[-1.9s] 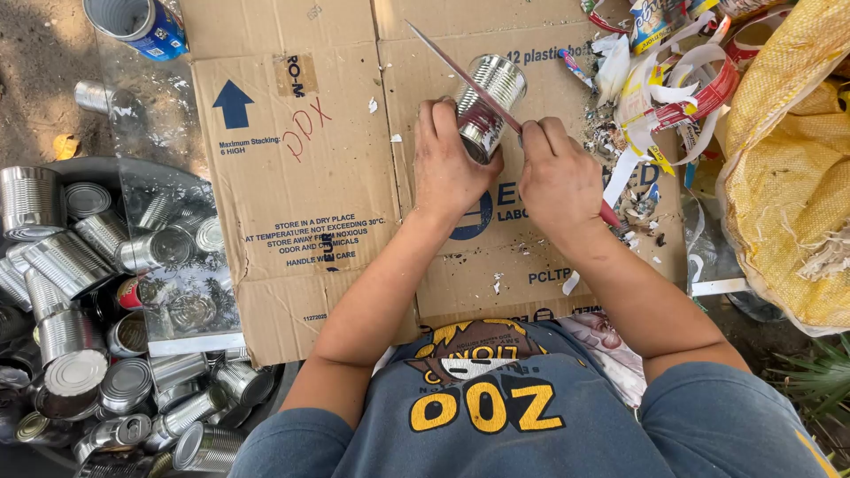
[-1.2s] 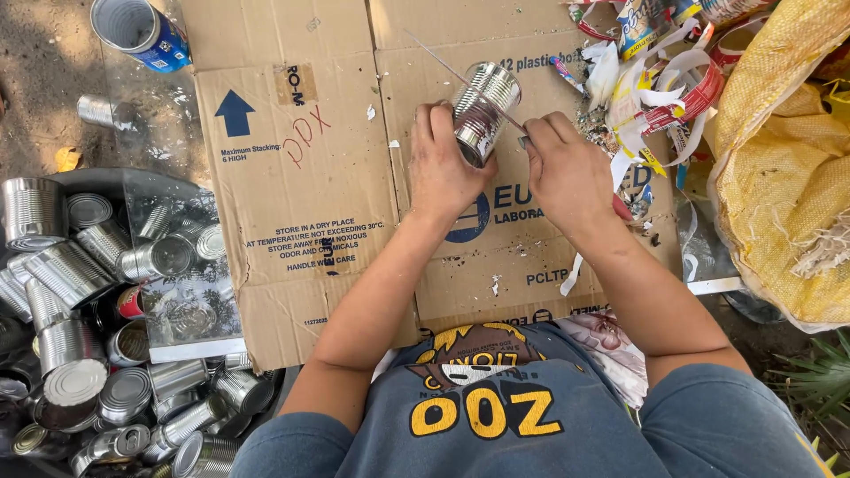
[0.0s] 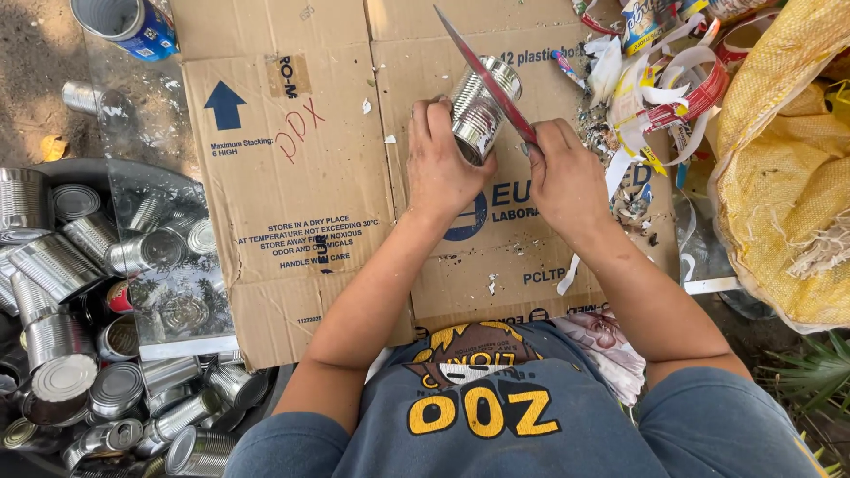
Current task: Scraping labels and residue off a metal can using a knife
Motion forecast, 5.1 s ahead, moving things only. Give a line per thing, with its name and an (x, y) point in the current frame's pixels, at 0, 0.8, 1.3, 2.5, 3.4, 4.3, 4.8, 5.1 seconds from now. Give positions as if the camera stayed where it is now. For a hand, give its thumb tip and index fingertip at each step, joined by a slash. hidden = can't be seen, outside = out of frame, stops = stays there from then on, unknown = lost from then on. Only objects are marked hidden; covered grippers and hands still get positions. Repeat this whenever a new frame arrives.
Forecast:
large red knife: (514, 117) (512, 114) (515, 122) (524, 116) (511, 124) (531, 123) (554, 112) (508, 134)
right hand: (529, 142)/(533, 137) (531, 148)/(530, 145) (530, 152)/(537, 148) (545, 139)/(538, 134) (531, 157)/(535, 150) (542, 150)/(540, 155) (550, 133)/(552, 141) (534, 167)/(535, 171)

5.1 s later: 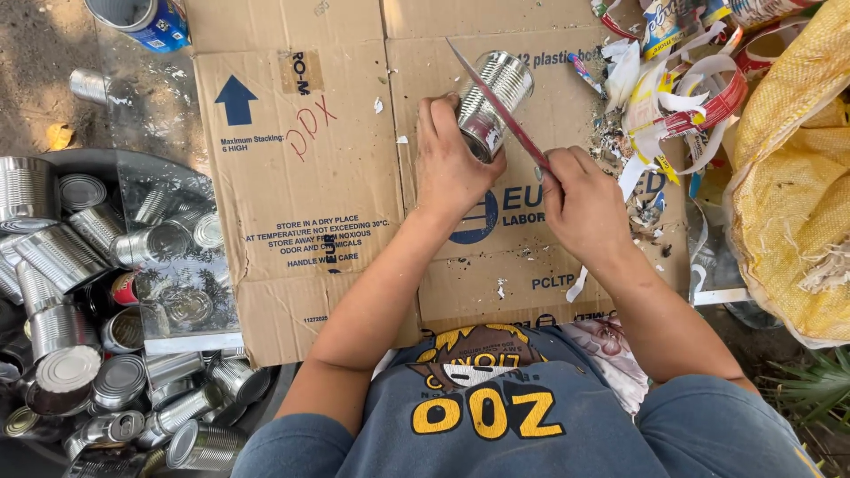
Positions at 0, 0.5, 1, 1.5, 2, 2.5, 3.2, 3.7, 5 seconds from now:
large red knife: (519, 133) (522, 138) (528, 122) (522, 137) (517, 138) (533, 135) (501, 132) (538, 119) (553, 122)
left hand: (497, 153)/(458, 100) (495, 150)/(460, 98) (495, 160)/(464, 105) (493, 157)/(464, 103) (493, 155)/(465, 102) (491, 154)/(457, 98) (496, 146)/(450, 98) (492, 146)/(451, 96) (511, 159)/(475, 97)
right hand: (544, 168)/(545, 171) (555, 187)/(559, 167) (548, 157)/(545, 159) (542, 174)/(554, 174) (543, 177)/(544, 167) (536, 166)/(544, 172) (527, 167)/(530, 158) (540, 150)/(549, 154) (562, 150)/(563, 153)

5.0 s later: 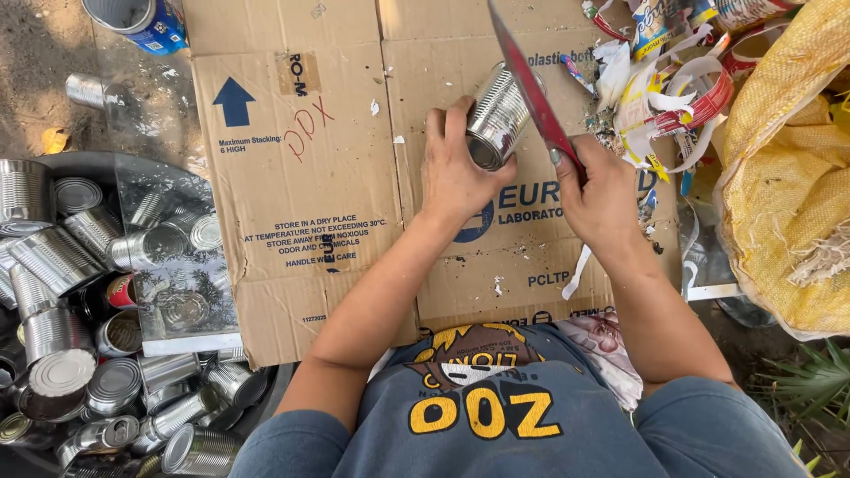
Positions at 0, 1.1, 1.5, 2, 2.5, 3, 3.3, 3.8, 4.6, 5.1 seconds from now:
large red knife: (549, 123) (552, 124) (547, 119) (554, 87) (546, 65) (568, 109) (592, 109) (532, 131) stops
left hand: (507, 160)/(471, 99) (506, 171)/(472, 115) (501, 171)/(473, 114) (500, 160)/(463, 110) (501, 158)/(469, 110) (497, 165)/(469, 109) (493, 166)/(471, 110) (494, 174)/(479, 112) stops
right hand: (558, 151)/(559, 153) (554, 155)/(564, 155) (562, 136)/(564, 146) (564, 100)/(569, 83) (503, 106)/(528, 76) (572, 146)/(585, 111) (578, 141)/(574, 125) (545, 157)/(550, 150) stops

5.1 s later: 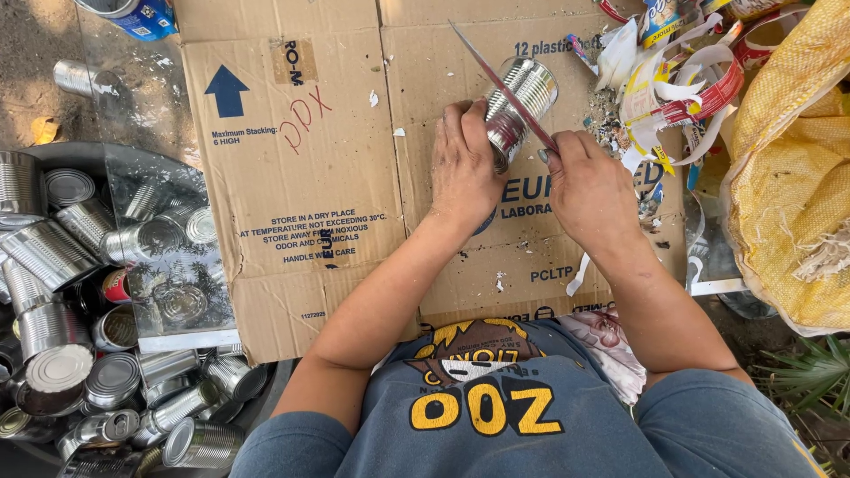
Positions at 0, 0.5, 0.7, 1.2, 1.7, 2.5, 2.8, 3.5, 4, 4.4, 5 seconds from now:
ribbed silver tin can: (519, 110) (521, 108) (521, 107) (509, 103) stops
large red knife: (535, 126) (539, 125) (534, 128) (572, 110) (526, 137) (533, 130) (519, 142) (550, 131) (525, 145) (515, 140) (542, 143)
left hand: (496, 168)/(483, 104) (495, 164)/(485, 101) (496, 166)/(485, 102) (499, 162)/(472, 99) (505, 159)/(466, 99) (502, 158)/(465, 100) (498, 159)/(469, 101) (493, 163)/(473, 101) (494, 161)/(478, 108) (498, 169)/(481, 124) (489, 163)/(476, 99)
right hand: (549, 154)/(555, 145) (555, 155)/(564, 146) (549, 156)/(559, 148) (563, 129)/(566, 148) (541, 167)/(545, 162) (537, 154)/(542, 161) (541, 170)/(546, 161) (551, 166)/(559, 161) (552, 181)/(555, 164) (550, 183)/(553, 161) (548, 174)/(550, 170)

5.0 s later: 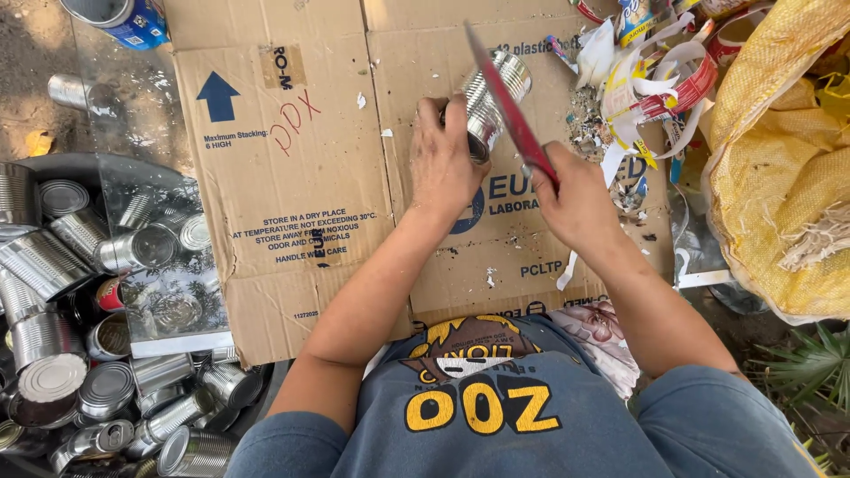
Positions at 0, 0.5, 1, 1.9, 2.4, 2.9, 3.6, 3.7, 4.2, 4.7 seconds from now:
ribbed silver tin can: (493, 102) (491, 96) (489, 101) (480, 90) stops
large red knife: (526, 141) (504, 142) (552, 111) (544, 103) (560, 103) (509, 107) (504, 109) (504, 105) (505, 109) (501, 116)
left hand: (476, 162)/(460, 99) (477, 163)/(460, 101) (476, 162)/(455, 102) (481, 147)/(436, 91) stops
right hand: (534, 171)/(536, 168) (531, 183)/(532, 161) (541, 140)/(557, 135) (552, 138)/(554, 123) (557, 106)/(552, 123) (505, 119)/(514, 141) (504, 125)/(513, 146) (509, 127)/(512, 135) (509, 130)/(514, 140) (508, 138)/(514, 146)

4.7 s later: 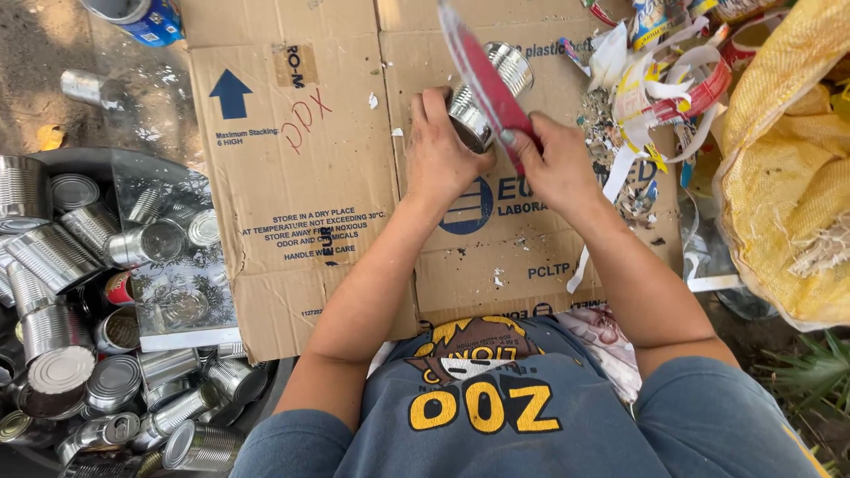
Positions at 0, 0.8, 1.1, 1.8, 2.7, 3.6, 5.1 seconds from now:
right hand: (514, 139)/(520, 147) (513, 138)/(516, 142) (510, 138)/(516, 145) (508, 139)/(512, 143) (503, 133)/(516, 146) (510, 118)/(517, 137) (505, 131)/(507, 135)

